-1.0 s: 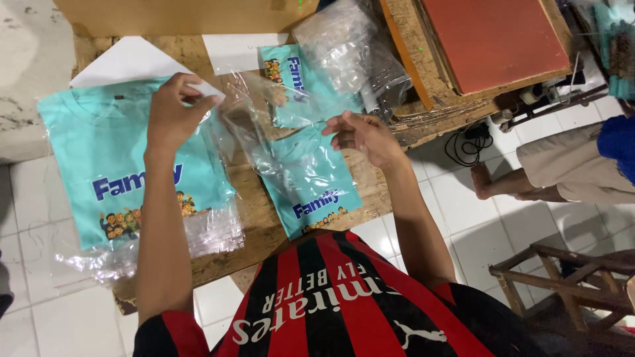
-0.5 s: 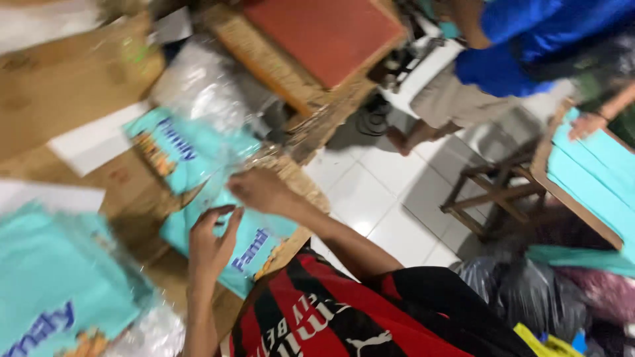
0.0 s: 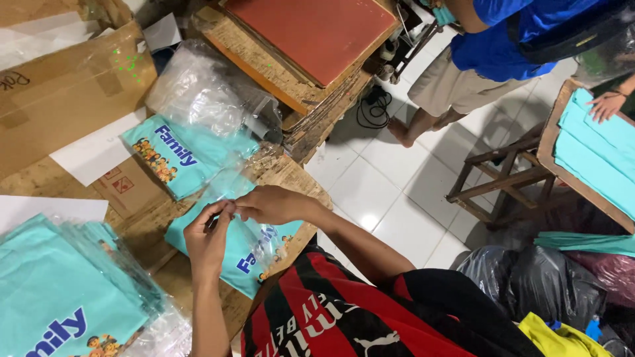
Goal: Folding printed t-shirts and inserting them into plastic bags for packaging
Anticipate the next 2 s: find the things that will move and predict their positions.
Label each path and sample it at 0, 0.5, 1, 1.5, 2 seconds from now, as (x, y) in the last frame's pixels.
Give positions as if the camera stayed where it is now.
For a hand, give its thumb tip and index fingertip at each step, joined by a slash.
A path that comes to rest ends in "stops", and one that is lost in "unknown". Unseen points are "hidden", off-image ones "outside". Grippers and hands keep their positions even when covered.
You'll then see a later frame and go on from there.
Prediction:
clear plastic packaging bag: (246, 203) (236, 210) (70, 151) (150, 178) (110, 154)
left hand: (228, 209)/(229, 203) (197, 210)/(196, 211) (155, 223)/(152, 220) (166, 225)/(163, 219) (100, 218)/(108, 218)
right hand: (243, 211)/(237, 218) (246, 175)/(241, 182) (219, 176)/(209, 169) (226, 174)/(217, 169) (204, 161)/(194, 144)

